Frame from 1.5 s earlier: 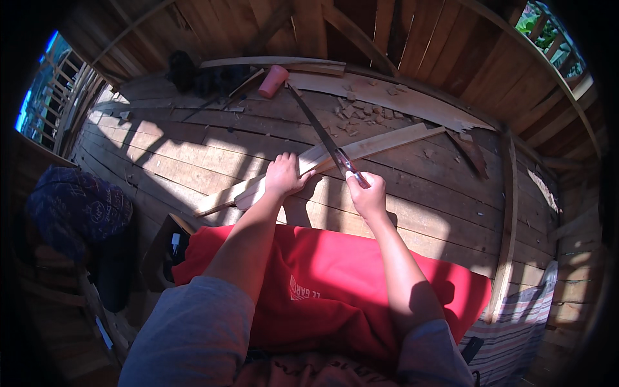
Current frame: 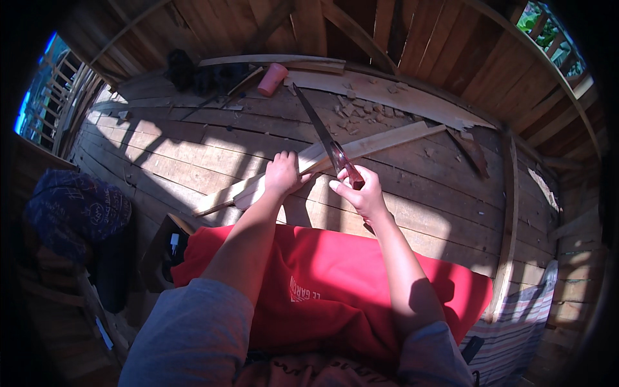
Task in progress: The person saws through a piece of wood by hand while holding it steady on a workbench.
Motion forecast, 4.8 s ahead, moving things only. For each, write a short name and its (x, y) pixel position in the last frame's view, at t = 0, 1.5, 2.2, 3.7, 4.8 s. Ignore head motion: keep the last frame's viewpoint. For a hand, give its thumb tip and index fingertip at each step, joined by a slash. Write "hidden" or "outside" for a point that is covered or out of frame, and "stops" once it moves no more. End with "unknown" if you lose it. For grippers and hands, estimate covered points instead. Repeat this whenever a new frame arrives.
hand saw with reddish-brown handle: (331, 146) (331, 145) (342, 153) (335, 159) (332, 152)
right hand: (334, 179)/(345, 188) (346, 170)/(355, 191) (358, 188)/(368, 208) (358, 204)/(367, 221) (351, 197)/(357, 209)

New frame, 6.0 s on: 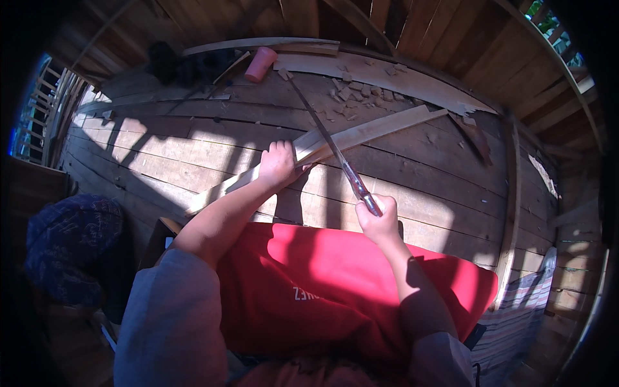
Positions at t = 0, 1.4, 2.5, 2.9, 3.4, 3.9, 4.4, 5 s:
hand saw with reddish-brown handle: (335, 150) (333, 154) (339, 158) (340, 158) (346, 154) (351, 148) (351, 146) (358, 149)
left hand: (306, 166)/(286, 148) (307, 166)/(286, 148) (308, 166)/(283, 150) (307, 166)/(285, 147) (311, 164)/(292, 146) (313, 162)/(293, 143) (312, 159)/(289, 142) (312, 159)/(298, 137)
right hand: (359, 204)/(366, 216) (351, 204)/(358, 214) (363, 212)/(371, 225) (362, 212)/(371, 225) (371, 204)/(382, 218) (386, 182)/(388, 206) (383, 172)/(387, 200) (391, 176)/(396, 202)

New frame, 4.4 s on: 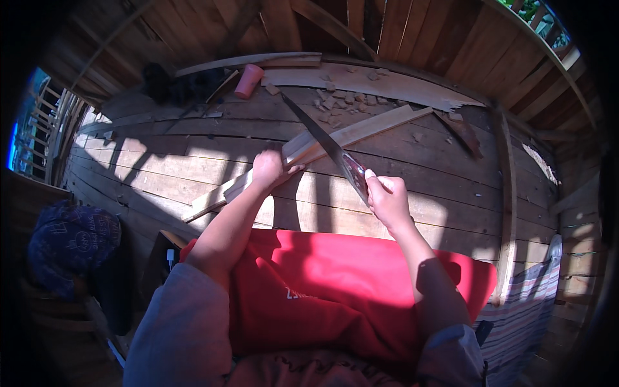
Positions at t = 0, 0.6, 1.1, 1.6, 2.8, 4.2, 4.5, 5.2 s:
stack of long pale wooden planks: (301, 150) (303, 152) (302, 151) (303, 151) (304, 151) (298, 147) (299, 149) (289, 146)
left hand: (302, 169)/(279, 154) (302, 169)/(288, 148) (305, 167)/(288, 148) (308, 166)/(288, 149) (309, 164)/(292, 147) (300, 161)/(286, 143) (301, 164)/(288, 147) (293, 161)/(278, 145)
right hand: (367, 174)/(373, 201) (374, 177)/(382, 202) (372, 178)/(379, 204) (356, 188)/(364, 209) (374, 191)/(380, 216) (370, 181)/(381, 207) (373, 184)/(383, 207) (358, 179)/(370, 203)

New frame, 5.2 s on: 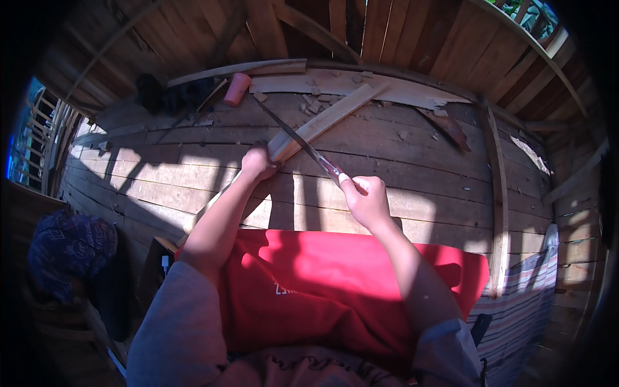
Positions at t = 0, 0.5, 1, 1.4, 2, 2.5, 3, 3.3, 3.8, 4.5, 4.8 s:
hand saw with reddish-brown handle: (309, 150) (314, 156) (321, 158) (326, 149) (325, 129) (333, 131) (318, 146) (316, 150) (319, 155) stops
stack of long pale wooden planks: (278, 151) (284, 156) (287, 154) (281, 141) (258, 111) (257, 110) (268, 135) (276, 145) (280, 151) (282, 152) (285, 151)
left hand: (282, 165)/(267, 150) (289, 165)/(276, 151) (293, 165)/(277, 150) (281, 156)/(272, 139) (253, 107)/(257, 94) (251, 115)/(256, 92) (256, 141)/(258, 127) (276, 158)/(267, 139) (281, 163)/(269, 144) (286, 161)/(269, 151) (292, 163)/(276, 144)
right hand: (343, 178)/(356, 201) (353, 181)/(363, 206) (360, 179)/(366, 205) (368, 172)/(372, 200) (363, 163)/(367, 190) (374, 161)/(374, 190) (355, 172)/(363, 197) (352, 170)/(359, 195) (350, 170)/(357, 195) (353, 182)/(361, 206) (357, 180)/(364, 205)

